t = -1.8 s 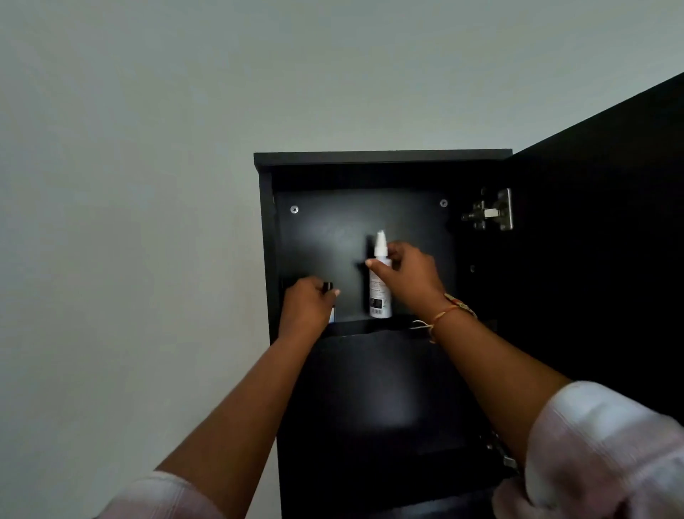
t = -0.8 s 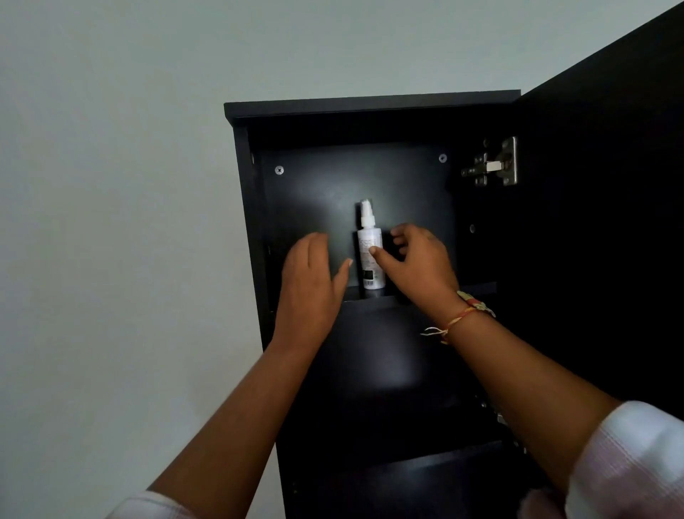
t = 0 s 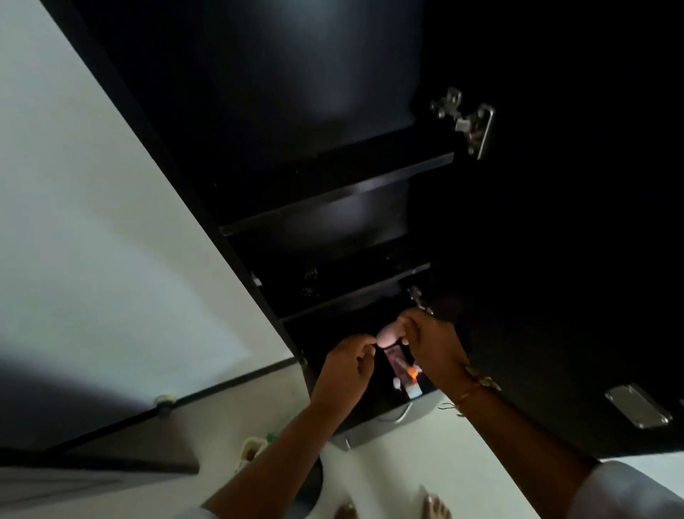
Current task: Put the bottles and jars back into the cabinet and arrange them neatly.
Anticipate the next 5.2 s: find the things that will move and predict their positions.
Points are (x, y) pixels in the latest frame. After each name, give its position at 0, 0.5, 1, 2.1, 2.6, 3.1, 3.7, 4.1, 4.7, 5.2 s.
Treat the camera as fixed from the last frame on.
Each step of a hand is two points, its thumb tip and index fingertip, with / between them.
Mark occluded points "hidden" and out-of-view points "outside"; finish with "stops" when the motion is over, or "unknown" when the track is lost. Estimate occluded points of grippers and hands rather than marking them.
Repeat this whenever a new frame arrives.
small pink bottle with dark band: hidden (419, 362) (418, 362) (414, 351) (409, 307) (412, 159) outside outside outside outside
dark nail polish with white cap: hidden hidden hidden (385, 373) (374, 314) (332, 149) outside outside outside (266, 150)
left hand: (372, 352)/(376, 341) (404, 400)/(408, 379) (398, 385)/(403, 381) (389, 377)/(385, 364) (379, 323)/(376, 309) (342, 159)/(327, 125) outside outside outside (259, 147)/(265, 138)
right hand: (409, 322)/(401, 326) (428, 379)/(432, 377) (426, 361)/(420, 354) (413, 350)/(419, 343) (409, 314)/(413, 302) (413, 143)/(427, 118) outside outside outside (320, 152)/(319, 141)

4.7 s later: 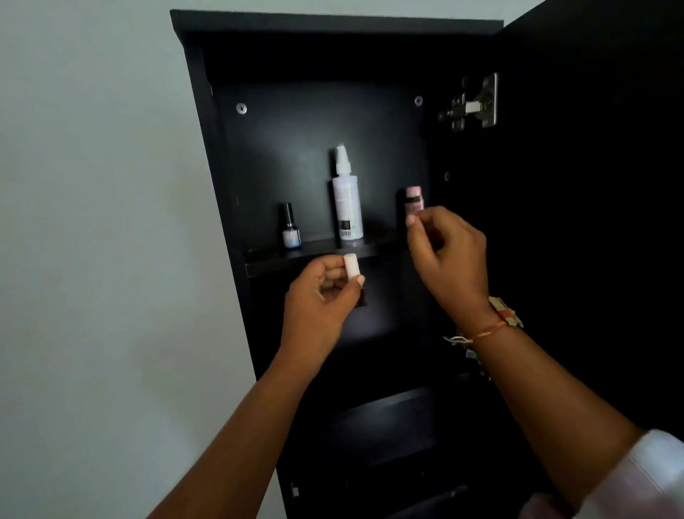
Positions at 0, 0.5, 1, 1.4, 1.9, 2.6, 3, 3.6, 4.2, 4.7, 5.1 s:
dark nail polish with white cap: (355, 277) (323, 367) (307, 373) stops
orange lip balm stick: outside outside outside outside outside outside outside outside outside (388, 435) (359, 357)
small red bottle with black cap: outside outside outside outside outside outside outside outside outside (426, 424) (403, 350)
left hand: (359, 278)/(352, 260) (319, 365)/(323, 358) (306, 372)/(307, 363) (320, 380)/(297, 362) (409, 509)/outside outside outside outside outside (385, 427)/(390, 412) (363, 360)/(364, 350)
right hand: (416, 218)/(415, 228) (364, 372)/(363, 363) (361, 373)/(361, 365) (362, 375)/(362, 362) (408, 478)/(411, 479) outside outside outside outside (414, 437)/(418, 401) (395, 360)/(398, 337)

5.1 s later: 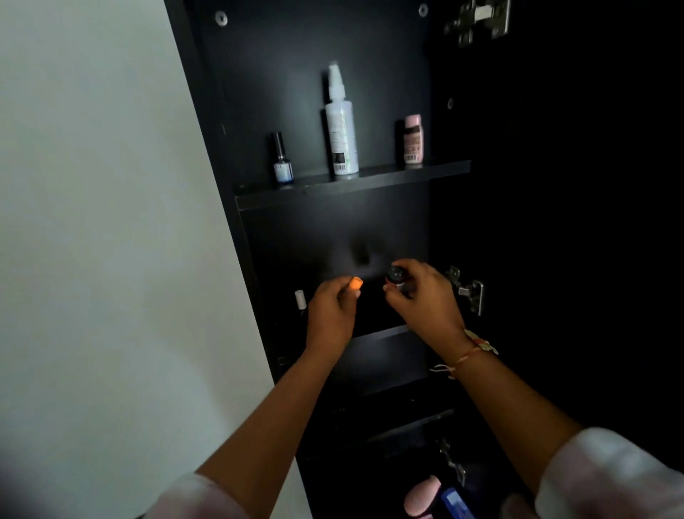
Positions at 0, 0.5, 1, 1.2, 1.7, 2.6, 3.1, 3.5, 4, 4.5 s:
orange lip balm stick: (354, 288) (353, 307) (352, 307) (353, 307) (358, 310) (347, 292) (352, 287) (348, 295) (343, 294) (340, 297)
small red bottle with black cap: (397, 280) (384, 282) stops
left hand: (357, 291)/(359, 282) (354, 309)/(350, 291) (363, 314)/(346, 291) (367, 313)/(348, 291) (363, 312)/(360, 310) (351, 296)/(348, 290) (355, 294)/(349, 286) (355, 282)/(345, 282) (353, 294)/(347, 286) (357, 296)/(344, 291)
right hand: (389, 290)/(392, 269) (377, 288)/(384, 270) (373, 299)/(385, 269) (374, 298)/(390, 268) (379, 304)/(395, 274) (380, 302)/(395, 276) stops

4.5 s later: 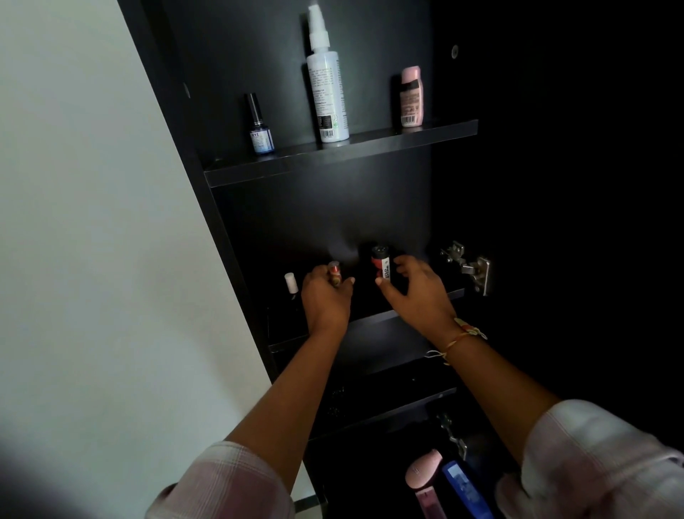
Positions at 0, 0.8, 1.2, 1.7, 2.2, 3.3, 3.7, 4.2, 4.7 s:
pink tube with white cap: (431, 505) (431, 505) (431, 505) (432, 495) (427, 499) (403, 488) (361, 394) (346, 400) (340, 402)
blue Nivea lotion bottle: (467, 491) (467, 491) (467, 491) (461, 476) (454, 474) (445, 490) (411, 392) (397, 375) (400, 377)
left hand: (352, 278)/(338, 272) (387, 422)/(382, 421) outside outside outside (389, 518)/(388, 513) (339, 414)/(350, 394) (333, 419)/(341, 408) (344, 422)/(341, 412)
right hand: (379, 279)/(395, 260) (405, 375)/(411, 361) outside (477, 517)/outside (480, 507)/outside outside (427, 419)/(432, 395) (426, 385)/(420, 377) (427, 376)/(424, 375)

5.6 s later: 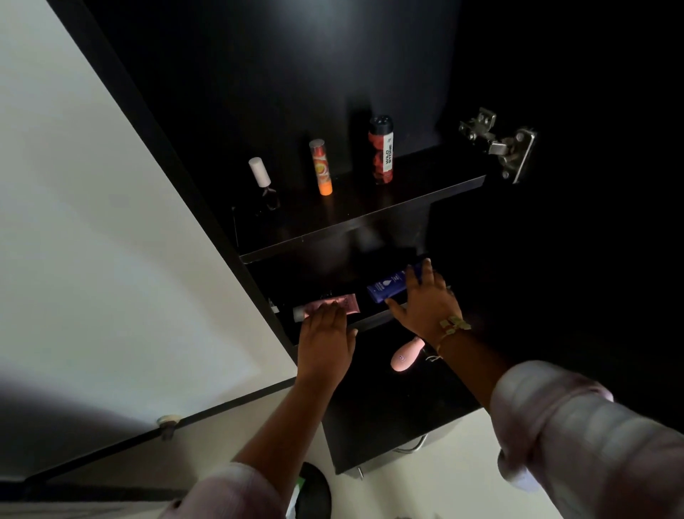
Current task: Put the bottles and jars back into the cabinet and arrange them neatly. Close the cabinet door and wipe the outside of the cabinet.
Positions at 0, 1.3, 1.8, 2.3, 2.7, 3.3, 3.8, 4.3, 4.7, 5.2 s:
peach-pink oval bottle: (407, 354) (396, 352) (383, 347) (370, 341) (370, 341) (370, 341) (370, 341) (370, 341) (370, 341) hidden
black mirrored cabinet door: (598, 230) (598, 230) (598, 230) (598, 230) (598, 230) (598, 230) (630, 306) (572, 306) (404, 294) (396, 264)
left hand: (353, 329)/(341, 309) (370, 390)/(361, 386) (357, 382)/(348, 375) (346, 389)/(345, 392) (339, 405)/(341, 386) (406, 479)/(381, 431) outside/(409, 497) outside (403, 511)/(395, 494) (326, 447)/(320, 423)
right hand: (390, 301)/(411, 264) (385, 348)/(399, 348) unknown

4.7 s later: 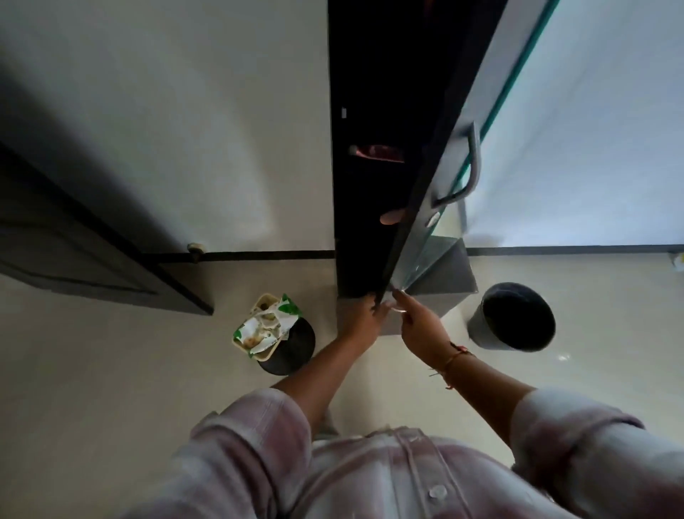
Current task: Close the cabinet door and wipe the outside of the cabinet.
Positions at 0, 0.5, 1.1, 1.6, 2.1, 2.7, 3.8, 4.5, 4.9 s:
black mirrored cabinet door: (460, 134) (456, 110) (442, 105) (430, 159) stops
crumpled wet wipe: hidden hidden hidden hidden (256, 308) (261, 313) (405, 266) (401, 242) (438, 239)
left hand: (395, 303)/(389, 299) (344, 257)/(342, 242) (313, 254)/(307, 241) (295, 291)/(292, 283) (261, 332)/(260, 323) (263, 333)/(265, 328) (389, 274)/(388, 268) (388, 273)/(384, 244) (397, 283)/(391, 246)
right hand: (412, 316)/(394, 291) (349, 254)/(344, 238) (328, 219)/(341, 204) (282, 266)/(293, 248) (266, 318)/(268, 303) (293, 329)/(292, 317) (402, 269)/(398, 267) (399, 262)/(392, 246) (439, 257)/(430, 243)

